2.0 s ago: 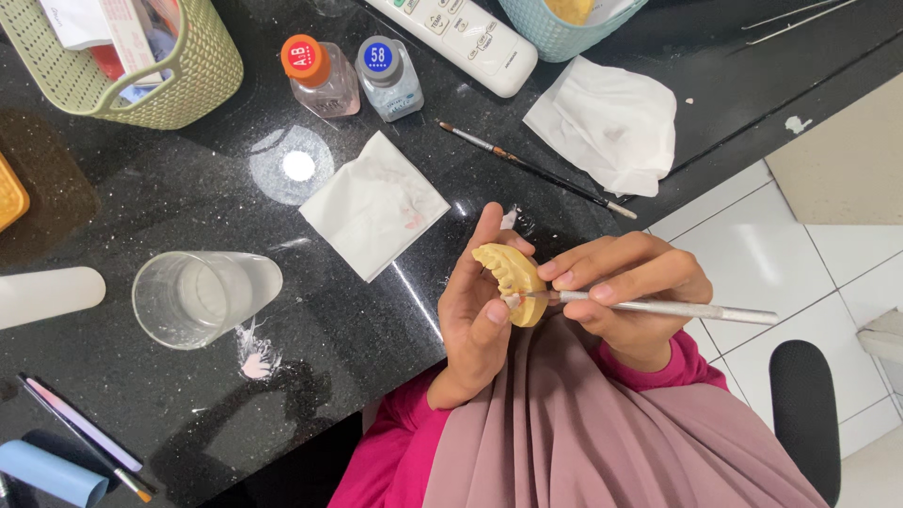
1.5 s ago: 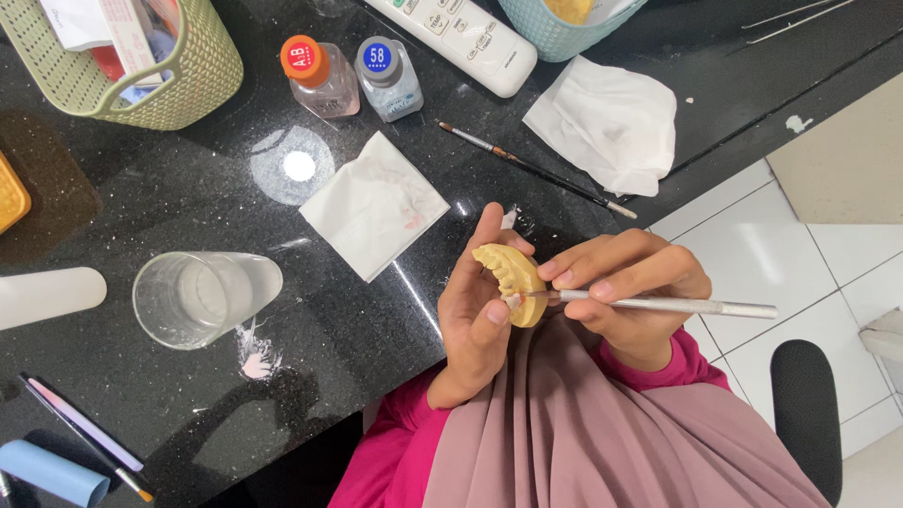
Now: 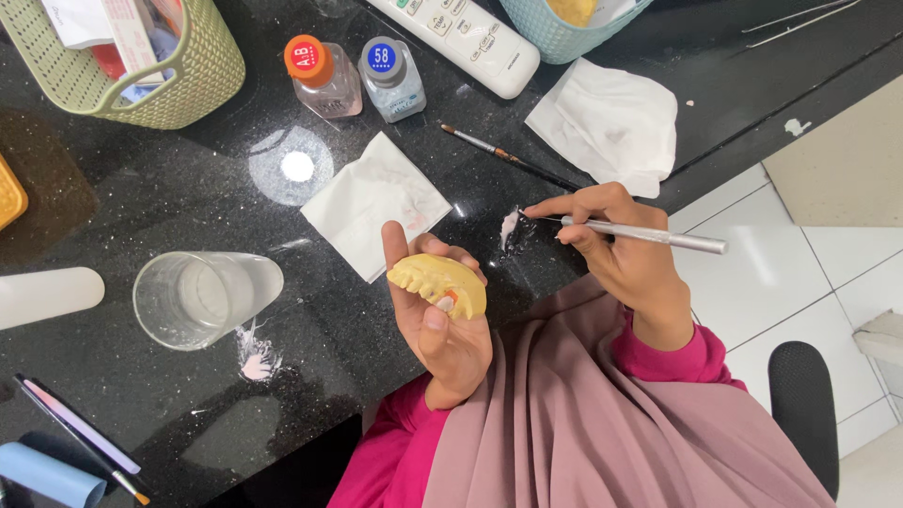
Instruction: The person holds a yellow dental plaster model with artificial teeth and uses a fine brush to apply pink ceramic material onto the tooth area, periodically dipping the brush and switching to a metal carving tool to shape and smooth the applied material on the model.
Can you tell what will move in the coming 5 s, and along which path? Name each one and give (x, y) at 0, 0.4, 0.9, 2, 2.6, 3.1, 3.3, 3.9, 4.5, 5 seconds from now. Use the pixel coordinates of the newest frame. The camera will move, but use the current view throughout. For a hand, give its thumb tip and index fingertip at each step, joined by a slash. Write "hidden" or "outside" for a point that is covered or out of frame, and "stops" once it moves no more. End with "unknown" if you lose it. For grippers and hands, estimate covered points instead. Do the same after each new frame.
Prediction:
yellow dental plaster model: (440, 284) (437, 279) (426, 271) (422, 272) (423, 277) (426, 283) stops
metal carving knife: (628, 231) (565, 254) (554, 148) (416, 190) stops
fine black brush with white end: (538, 171) (538, 171) (538, 171) (538, 171) (630, 184) (687, 228) (679, 227) (672, 228) stops
left hand: (439, 308)/(394, 224) (437, 304)/(394, 221) (428, 298)/(378, 228) (427, 294)/(389, 239) (428, 300)/(388, 245) (429, 304)/(390, 250) (433, 302)/(396, 250) (438, 299)/(397, 249) stops
right hand: (558, 233)/(572, 214) (534, 252)/(538, 218) (545, 183)/(571, 165) (527, 187)/(545, 157) (653, 205)/(644, 204) (690, 243)/(657, 216) (681, 231)/(652, 207) (674, 232)/(645, 212) stops

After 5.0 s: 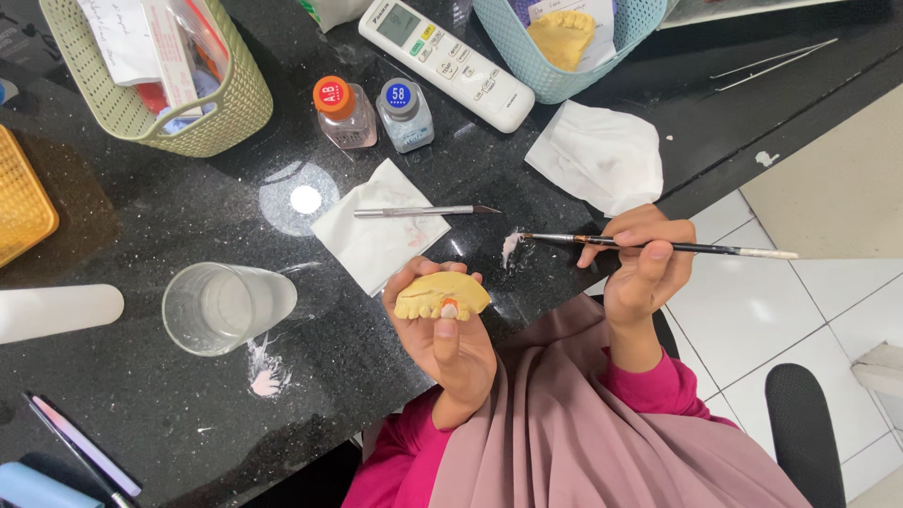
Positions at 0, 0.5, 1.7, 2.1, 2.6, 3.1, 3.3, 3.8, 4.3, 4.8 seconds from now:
yellow dental plaster model: (442, 296) (442, 297) (448, 299) (469, 291) (487, 293) (489, 306) stops
fine black brush with white end: (659, 246) (659, 249) (658, 254) (683, 261) (661, 335) (610, 373) (612, 378) (598, 383) stops
left hand: (448, 312)/(406, 267) (448, 314)/(406, 270) (456, 318)/(413, 275) (471, 311)/(440, 253) (498, 312)/(458, 283) (502, 318)/(459, 302) stops
right hand: (666, 245)/(632, 234) (667, 250)/(635, 235) (667, 254)/(634, 237) (634, 246)/(675, 243) (668, 339)/(655, 300) (569, 348)/(597, 339) (561, 345)/(590, 338) (541, 350)/(572, 342) stops

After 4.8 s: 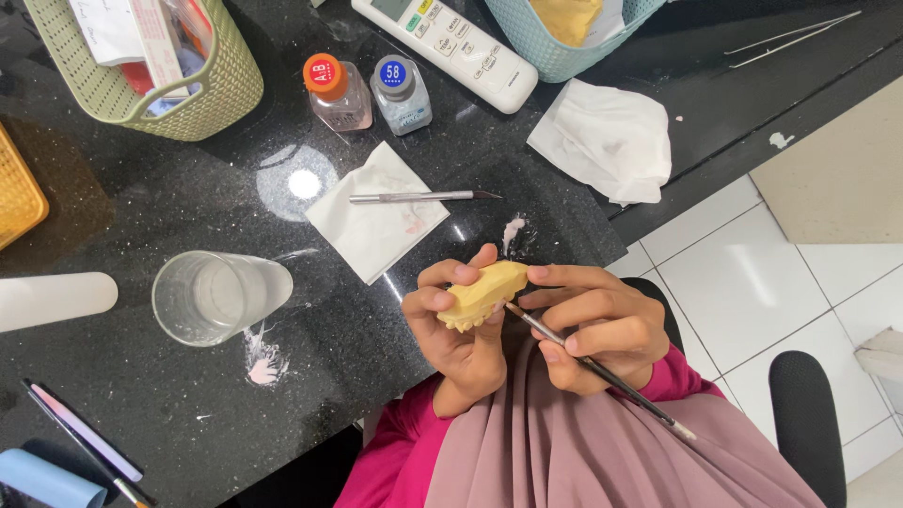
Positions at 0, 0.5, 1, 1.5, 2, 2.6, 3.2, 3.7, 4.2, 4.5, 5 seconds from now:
yellow dental plaster model: (483, 294) (459, 287) (458, 281) (416, 308) (393, 297) (441, 270) (454, 265) stops
fine black brush with white end: (598, 370) (698, 360) (711, 367) (689, 359) (674, 350) (705, 192) (661, 179) stops
left hand: (496, 303)/(451, 294) (477, 297)/(423, 283) (471, 314)/(410, 265) (425, 329)/(369, 283) (403, 319)/(341, 279) (452, 286)/(398, 249) (467, 280)/(417, 245) stops
right hand: (541, 334)/(571, 328) (634, 335)/(703, 318) (667, 346)/(745, 323) (646, 350)/(717, 317) (639, 332)/(696, 305) (628, 193)/(616, 196) (583, 179)/(575, 191) stops

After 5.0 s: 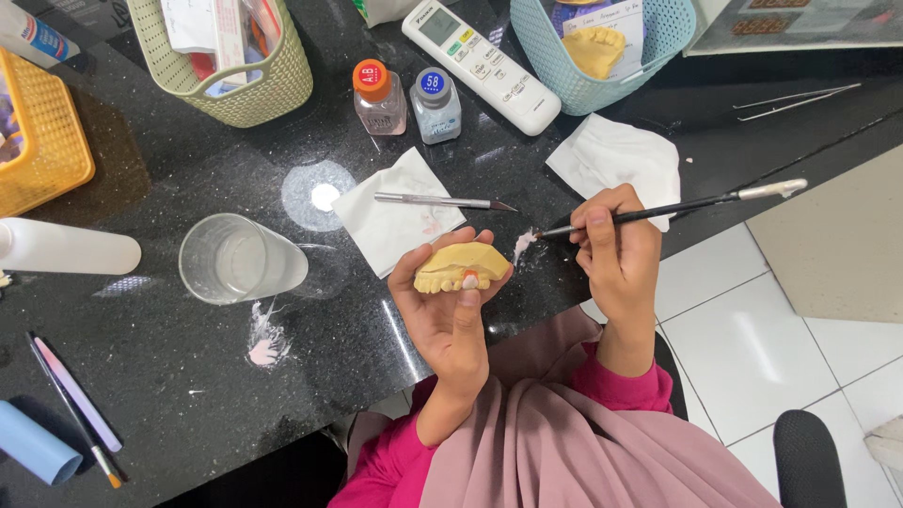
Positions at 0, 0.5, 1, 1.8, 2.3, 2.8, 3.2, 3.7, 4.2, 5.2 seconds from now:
fine black brush with white end: (669, 210) (659, 216) (669, 215) (651, 227) (664, 232) (643, 249) (638, 250) (650, 248) (658, 250) (680, 246)
right hand: (596, 204)/(583, 219) (591, 208)/(577, 223) (591, 211)/(578, 225) (575, 221)/(569, 235) (579, 225)/(570, 239) (566, 234)/(563, 244) (566, 240)/(563, 249) (572, 235)/(566, 247) (576, 240)/(568, 250) (611, 227)/(595, 234)

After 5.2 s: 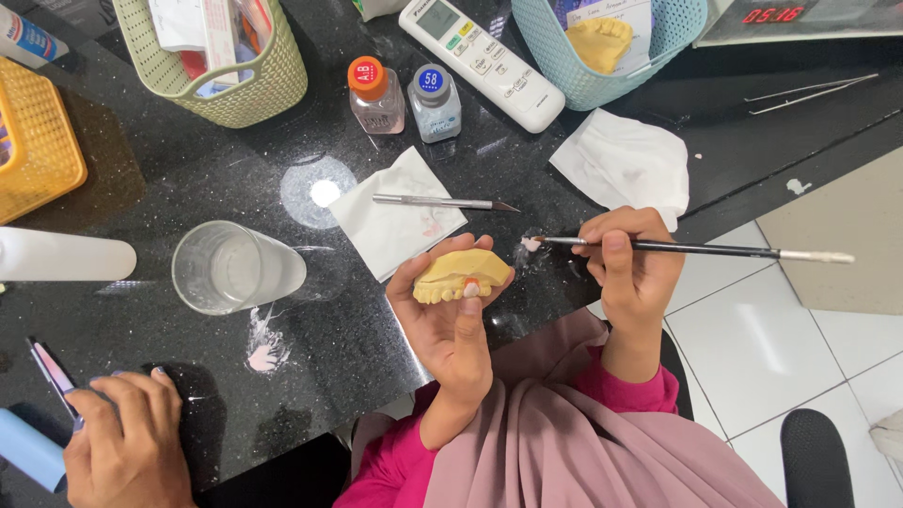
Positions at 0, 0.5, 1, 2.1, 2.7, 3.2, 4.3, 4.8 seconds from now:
fine black brush with white end: (691, 248) (678, 252) (675, 252) (667, 259) (680, 255) (681, 251) (696, 245) (680, 247)
right hand: (618, 229)/(602, 235) (603, 231)/(586, 246) (596, 231)/(583, 246) (589, 235)/(576, 244) (600, 229)/(584, 243) (606, 229)/(588, 244) (616, 226)/(597, 243) (605, 228)/(587, 244)

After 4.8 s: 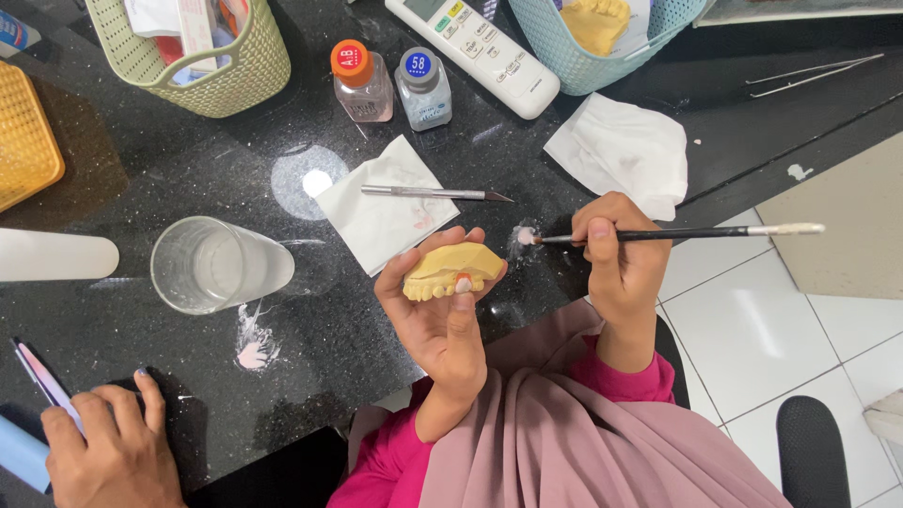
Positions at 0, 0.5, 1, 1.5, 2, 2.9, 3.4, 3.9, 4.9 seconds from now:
yellow dental plaster model: (453, 270) (452, 271) (465, 272) (485, 266) (460, 270) (459, 264) (458, 235) (426, 263) (442, 257)
fine black brush with white end: (677, 234) (678, 236) (680, 240) (707, 235) (681, 250) (736, 221) (397, 227) (210, 254) (247, 178)
left hand: (464, 288)/(412, 250) (463, 286)/(413, 250) (477, 289)/(426, 256) (494, 284)/(450, 246) (466, 286)/(417, 253) (468, 279)/(417, 248) (466, 283)/(408, 240) (444, 275)/(394, 237) (445, 277)/(401, 241)
right hand: (600, 216)/(582, 233) (599, 219)/(581, 235) (607, 217)/(588, 226) (610, 215)/(639, 209) (571, 236)/(598, 228) (638, 193)/(671, 182) (330, 287)/(317, 246) (204, 278)/(198, 261) (242, 209)/(232, 192)

